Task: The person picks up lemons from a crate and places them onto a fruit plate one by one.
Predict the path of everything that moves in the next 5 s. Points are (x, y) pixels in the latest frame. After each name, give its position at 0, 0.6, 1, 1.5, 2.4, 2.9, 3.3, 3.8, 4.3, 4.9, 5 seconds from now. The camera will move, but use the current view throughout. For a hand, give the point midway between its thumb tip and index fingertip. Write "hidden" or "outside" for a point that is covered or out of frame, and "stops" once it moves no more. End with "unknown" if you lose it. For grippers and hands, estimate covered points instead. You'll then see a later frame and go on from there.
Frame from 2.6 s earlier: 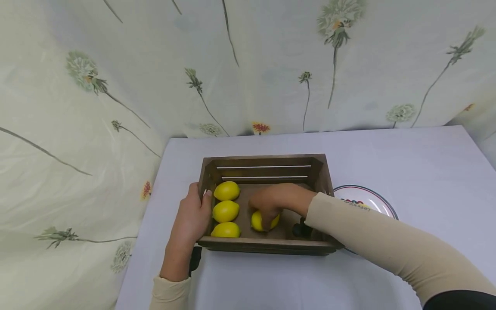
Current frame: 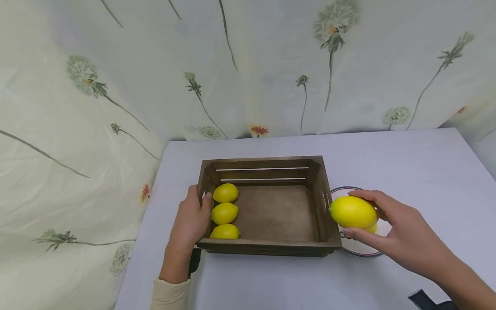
yellow lemon: (353, 213) (360, 222) (359, 229) (357, 234) (354, 236) (357, 236) stops
right hand: (352, 212) (360, 220) (358, 227) (356, 230) (354, 232) (355, 228) (357, 211) (331, 191) (280, 195) (256, 192) (254, 192)

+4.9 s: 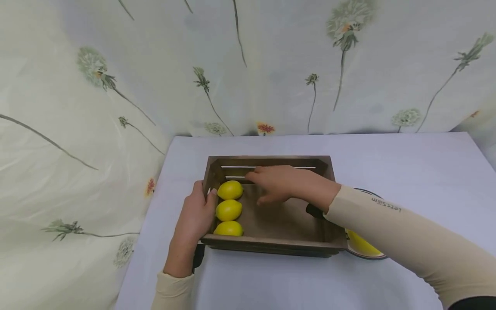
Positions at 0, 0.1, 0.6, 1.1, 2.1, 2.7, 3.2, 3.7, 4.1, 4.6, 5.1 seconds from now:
yellow lemon: (230, 190) (230, 190) (230, 191) (235, 194) (248, 199) (246, 198) stops
right hand: (261, 190) (260, 190) (243, 191) (243, 193) (257, 199) (256, 197) stops

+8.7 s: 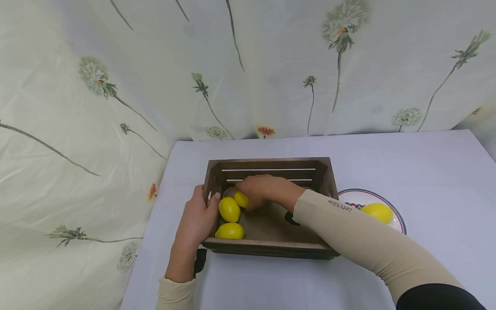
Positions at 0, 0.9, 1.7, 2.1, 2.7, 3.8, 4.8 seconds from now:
yellow lemon: (244, 199) (244, 199) (244, 199) (244, 198) (237, 193) (357, 189) (384, 232)
right hand: (255, 201) (255, 201) (255, 201) (254, 200) (246, 193) (354, 193) (385, 229)

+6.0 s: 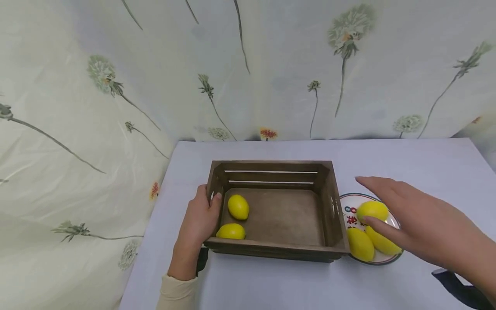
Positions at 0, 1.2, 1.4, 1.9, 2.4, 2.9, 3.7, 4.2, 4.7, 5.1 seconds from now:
right hand: (363, 202) (246, 211) (247, 210) (247, 209) (251, 212) (255, 212) (251, 206) stops

